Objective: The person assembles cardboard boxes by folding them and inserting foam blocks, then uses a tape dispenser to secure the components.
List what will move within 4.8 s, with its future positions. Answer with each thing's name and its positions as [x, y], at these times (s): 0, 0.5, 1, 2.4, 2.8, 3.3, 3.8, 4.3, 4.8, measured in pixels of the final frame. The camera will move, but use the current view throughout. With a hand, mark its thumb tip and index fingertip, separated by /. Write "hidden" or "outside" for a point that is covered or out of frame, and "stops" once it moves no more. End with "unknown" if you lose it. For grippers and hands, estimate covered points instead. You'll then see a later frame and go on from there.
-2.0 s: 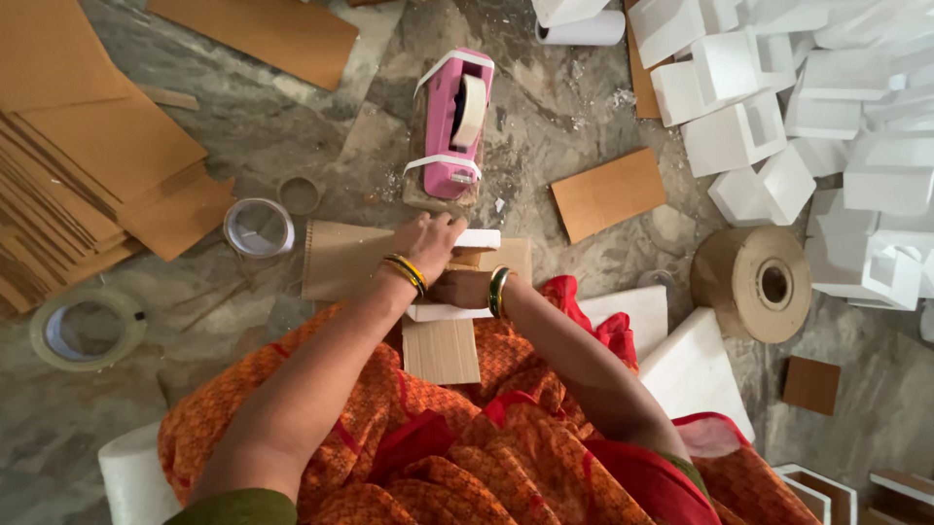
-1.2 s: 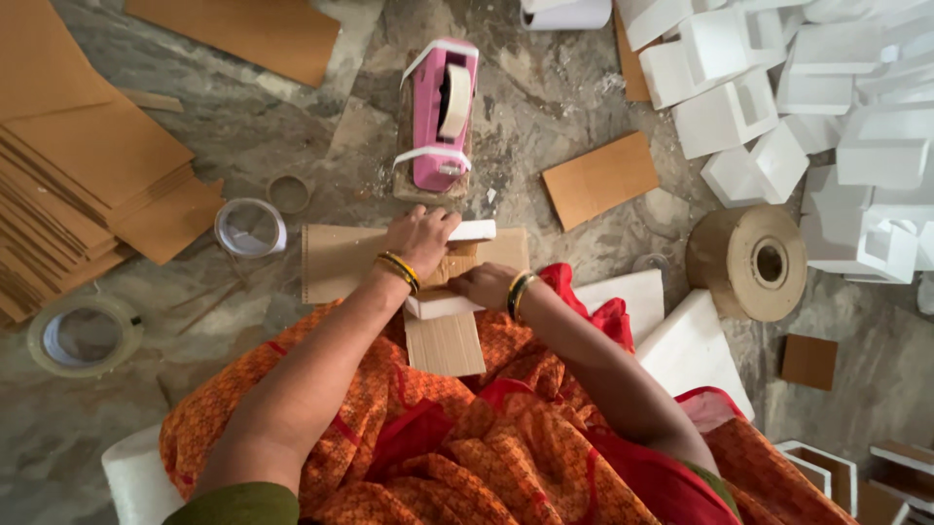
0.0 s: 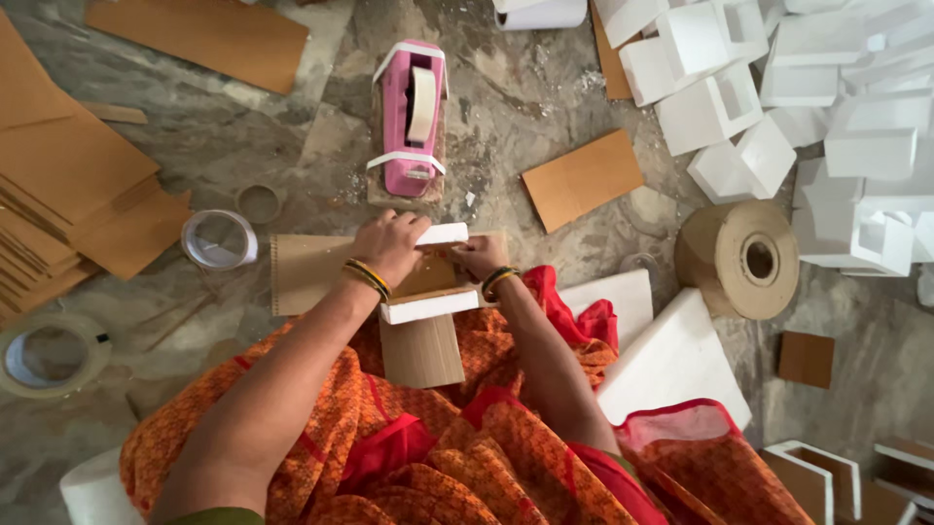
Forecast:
white foam U-shaped block with brown cardboard lining: [429, 273] [430, 267] [428, 269] [408, 259] [407, 261] [412, 257] [417, 258] [407, 248] [403, 244]
left hand: [420, 254]/[427, 224] [400, 258]/[394, 234] [395, 261]/[384, 211] [410, 231]/[414, 207] [407, 230]/[410, 213] [397, 228]/[411, 207] [401, 224]/[414, 211] [394, 217]/[400, 210] [412, 213]/[409, 187]
right hand: [449, 251]/[460, 262] [445, 247]/[452, 235] [446, 252]/[452, 234] [430, 231]/[433, 205] [464, 245]/[448, 241] [405, 246]/[392, 241] [422, 236]/[411, 229] [429, 230]/[441, 194] [441, 219]/[437, 186]

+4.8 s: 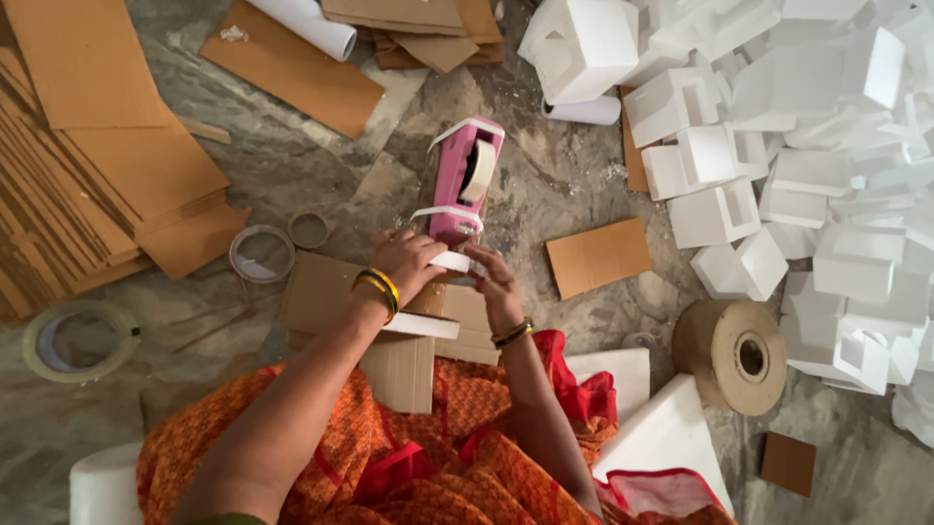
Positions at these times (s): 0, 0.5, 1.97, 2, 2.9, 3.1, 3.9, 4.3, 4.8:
left hand: [442, 270]/[444, 245] [444, 272]/[456, 240] [428, 273]/[449, 261] [427, 275]/[448, 262] [415, 273]/[443, 246] [418, 260]/[432, 255] [443, 258]/[447, 249] [432, 258]/[438, 258] [440, 252]/[442, 256]
right hand: [468, 279]/[469, 249] [476, 244]/[480, 246] [446, 289]/[457, 267] [446, 291]/[456, 268] [478, 266]/[463, 265] [460, 271]/[463, 254] [479, 223]/[469, 225] [465, 242]/[457, 238] [465, 255]/[459, 239]

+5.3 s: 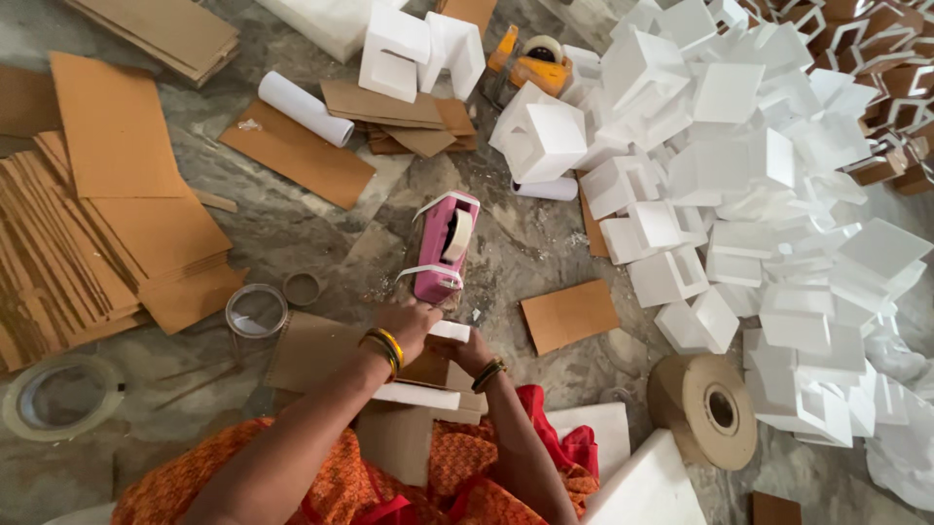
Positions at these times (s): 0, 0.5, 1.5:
white foam U-shaped block with brown cardboard lining: [428, 366] [485, 362] [438, 389]
left hand: [419, 324]/[430, 323] [457, 333]/[450, 278] [421, 360]/[423, 348]
right hand: [434, 345]/[432, 330] [495, 346]/[492, 334] [448, 373]/[451, 355]

